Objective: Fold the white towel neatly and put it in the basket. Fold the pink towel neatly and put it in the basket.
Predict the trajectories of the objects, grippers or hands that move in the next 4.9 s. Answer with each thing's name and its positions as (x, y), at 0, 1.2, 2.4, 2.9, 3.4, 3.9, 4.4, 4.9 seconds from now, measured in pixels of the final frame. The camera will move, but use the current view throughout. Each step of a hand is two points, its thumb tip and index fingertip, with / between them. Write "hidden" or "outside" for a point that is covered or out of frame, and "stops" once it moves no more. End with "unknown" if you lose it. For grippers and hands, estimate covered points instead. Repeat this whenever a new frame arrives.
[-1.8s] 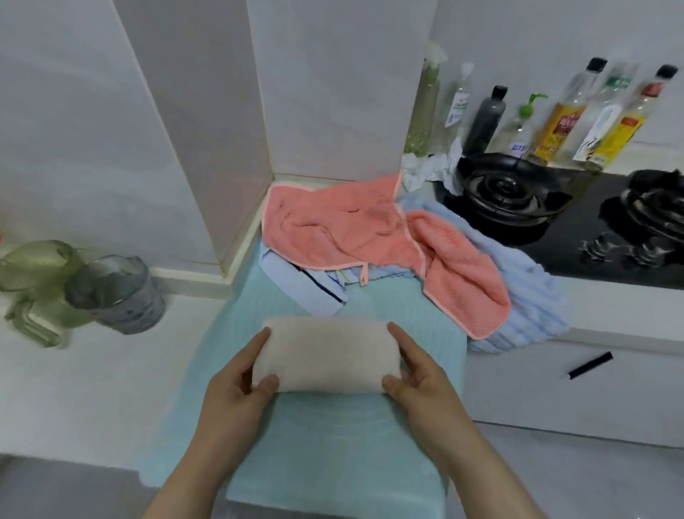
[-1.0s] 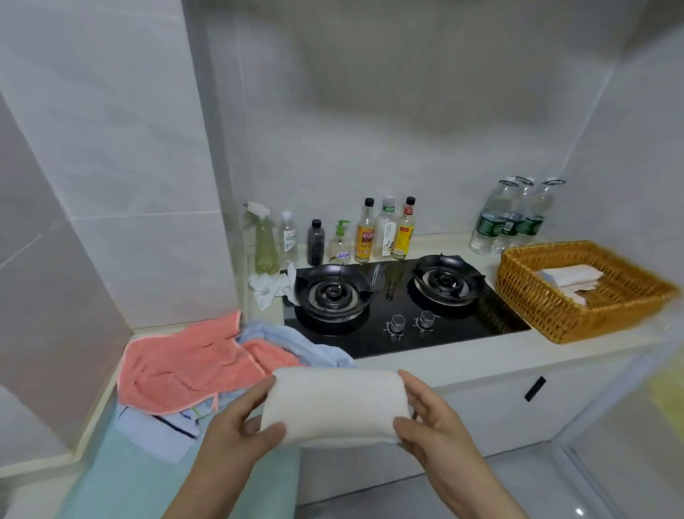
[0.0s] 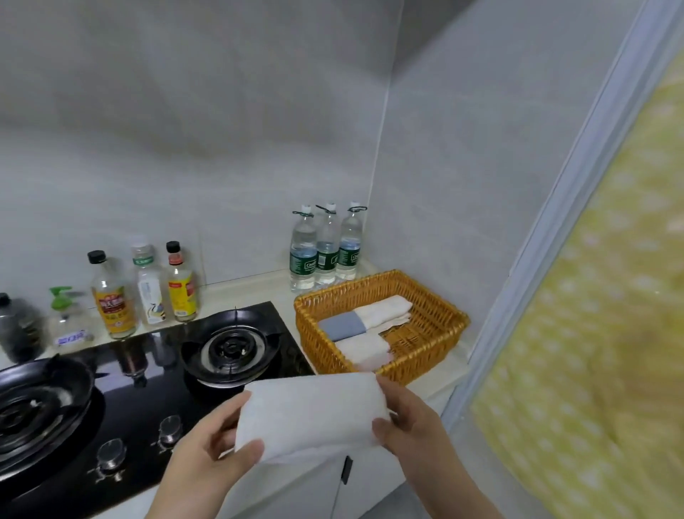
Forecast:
white towel: (312, 415) (381, 327) (403, 327) (405, 322) (401, 323) (392, 333) (407, 320) hidden
left hand: (259, 456)/(254, 401) (369, 333)/(353, 326) (393, 335)/(376, 325) (406, 335)/(395, 331) (406, 330)/(375, 319) (401, 333)/(369, 313) (373, 305)/(364, 300) (199, 461)/(187, 442)
right hand: (376, 425)/(372, 383) (407, 324)/(387, 311) (425, 319)/(410, 308) (413, 318)/(413, 312) (400, 310)/(390, 295) (394, 331)/(390, 323) (382, 302)/(372, 295) (277, 351)/(263, 350)

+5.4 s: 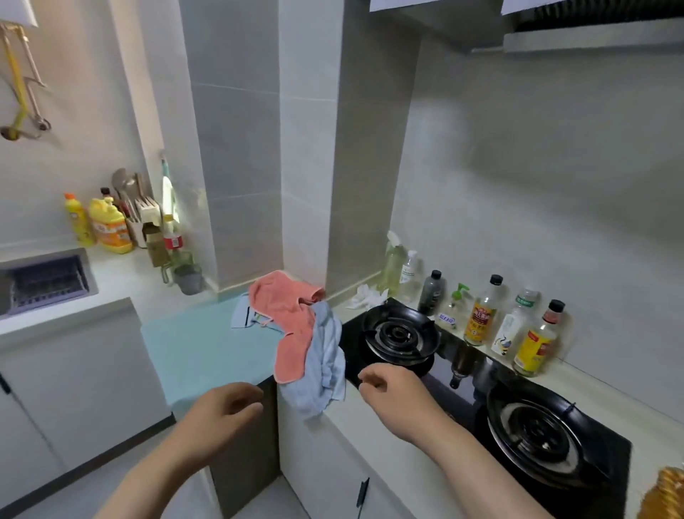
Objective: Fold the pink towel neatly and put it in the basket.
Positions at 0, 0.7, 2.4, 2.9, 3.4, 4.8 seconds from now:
pink towel: (289, 316) (286, 304) (227, 301) (203, 304) (190, 311) (199, 326)
left hand: (259, 411)/(267, 404) (288, 339)/(285, 341) (160, 290)/(169, 290) unknown
right hand: (364, 385)/(359, 386) (302, 330)/(296, 324) (245, 331)/(252, 319) (278, 282)/(278, 287) (211, 306)/(210, 298) (189, 340)/(195, 348)

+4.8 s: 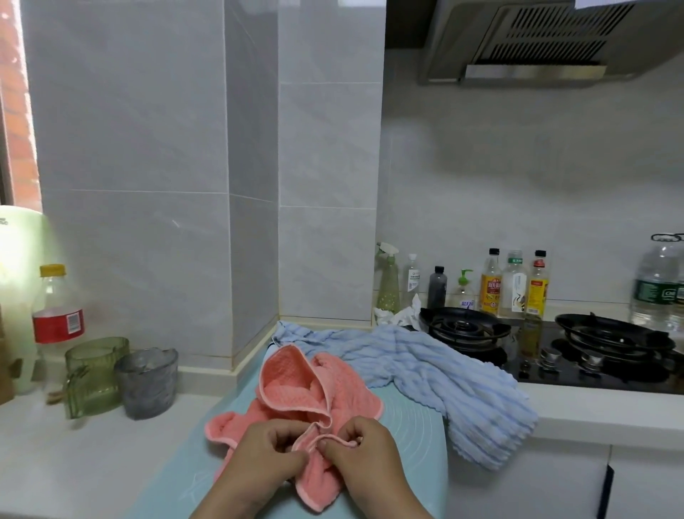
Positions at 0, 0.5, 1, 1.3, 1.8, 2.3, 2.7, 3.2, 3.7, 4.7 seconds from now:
pink towel: (310, 412) (291, 414) (326, 380) (337, 363) (339, 336) (333, 365) (322, 379) (319, 427) (320, 451) (322, 444)
left hand: (312, 462)/(327, 435) (313, 438)/(302, 455) (286, 439)/(294, 444) (210, 309)/(219, 314) (170, 189)/(193, 189) (183, 241)/(205, 246) (230, 292)/(243, 293) (217, 363)/(220, 350) (209, 447)/(211, 426) (236, 388)/(231, 373)
right hand: (314, 448)/(338, 454) (292, 348)/(293, 337) (403, 291)/(385, 284) (468, 276)/(451, 269) (503, 215)/(507, 213) (462, 244)/(462, 242) (427, 297)/(417, 289) (421, 361)/(419, 345) (437, 456)/(420, 435) (417, 416)/(415, 398)

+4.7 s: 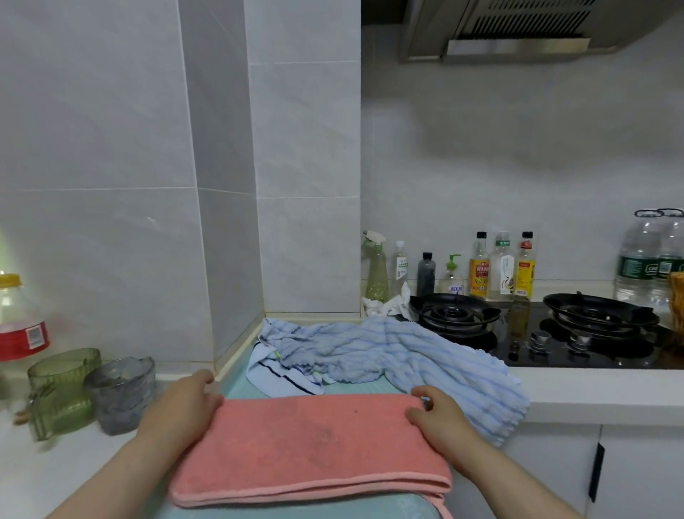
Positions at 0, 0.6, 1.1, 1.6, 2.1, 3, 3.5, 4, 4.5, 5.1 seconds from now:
pink towel: (312, 447) (326, 444) (367, 437) (320, 438) (337, 446) (267, 448) (278, 449) (266, 437) (296, 415) (310, 438)
left hand: (218, 395)/(213, 379) (332, 465)/(318, 405) (401, 487)/(362, 400) (302, 384)/(321, 403) (325, 421)/(344, 374) (218, 421)/(214, 398) (263, 430)/(266, 399) (236, 419)/(229, 350) (259, 421)/(273, 387) (255, 449)/(263, 436)
right hand: (408, 411)/(407, 392) (412, 430)/(402, 386) (451, 438)/(422, 384) (333, 395)/(342, 359) (387, 437)/(379, 420) (293, 477)/(289, 429) (291, 446)/(315, 408) (313, 440)/(275, 402) (341, 408)/(335, 378) (364, 433)/(351, 415)

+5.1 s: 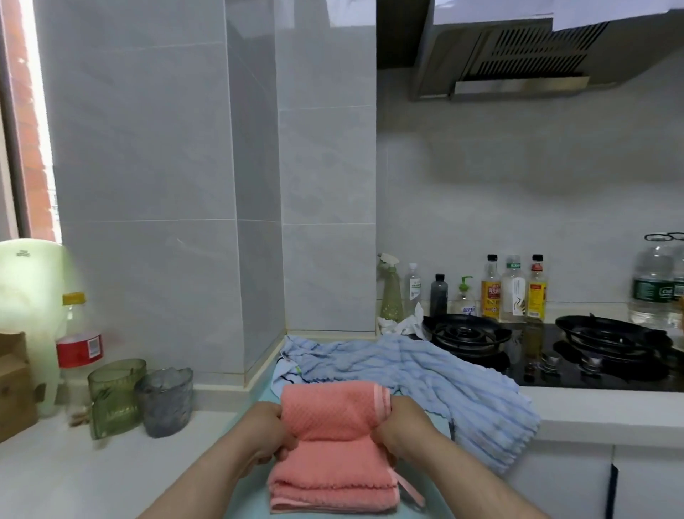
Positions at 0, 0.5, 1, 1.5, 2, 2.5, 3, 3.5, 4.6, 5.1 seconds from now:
pink towel: (333, 444) (332, 453) (331, 466) (334, 471) (331, 437) (326, 442) (327, 441) (327, 438) (329, 355) (412, 254)
left hand: (284, 452)/(292, 441) (302, 398)/(304, 417) (293, 466)/(293, 449) (300, 472)/(286, 428) (296, 429)/(288, 395) (297, 444)/(293, 408) (281, 435)/(295, 416) (276, 435)/(288, 415) (285, 367)/(288, 339) (365, 272)/(367, 250)
right hand: (382, 440)/(370, 425) (365, 389)/(362, 411) (374, 476)/(360, 444) (366, 487)/(375, 425) (359, 441)/(369, 388) (362, 438)/(356, 406) (369, 438)/(362, 403) (375, 451)/(362, 406) (374, 373)/(364, 334) (469, 259)/(464, 240)

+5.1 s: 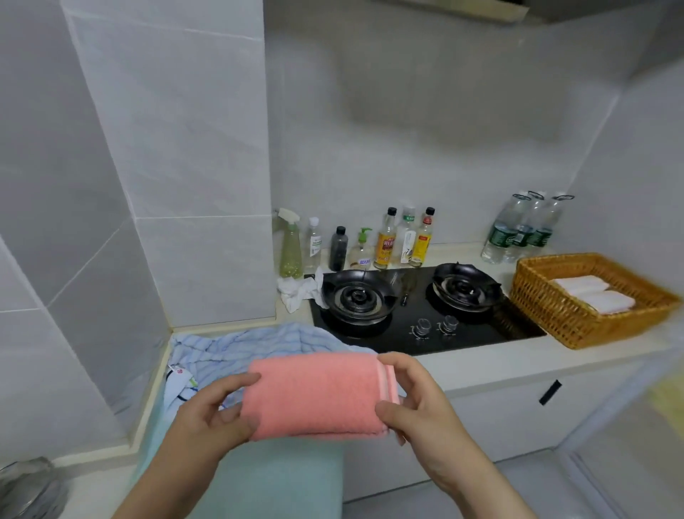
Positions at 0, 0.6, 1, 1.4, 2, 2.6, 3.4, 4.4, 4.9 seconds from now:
pink towel: (318, 396) (535, 335) (622, 322) (656, 298) (661, 278) (647, 269) (634, 309) (629, 314) (632, 303)
left hand: (264, 428)/(265, 387) (490, 359)/(485, 321) (573, 337)/(571, 303) (618, 307)/(618, 284) (618, 278)/(629, 266) (622, 276)/(613, 260) (622, 313)/(612, 315) (625, 318)/(614, 317) (621, 304)/(614, 303)
right hand: (377, 413)/(374, 365) (583, 350)/(586, 310) (674, 340)/(676, 310) outside outside (671, 269)/(670, 248) (650, 295)/(644, 303) (639, 315)/(633, 312) (634, 300)/(628, 297)

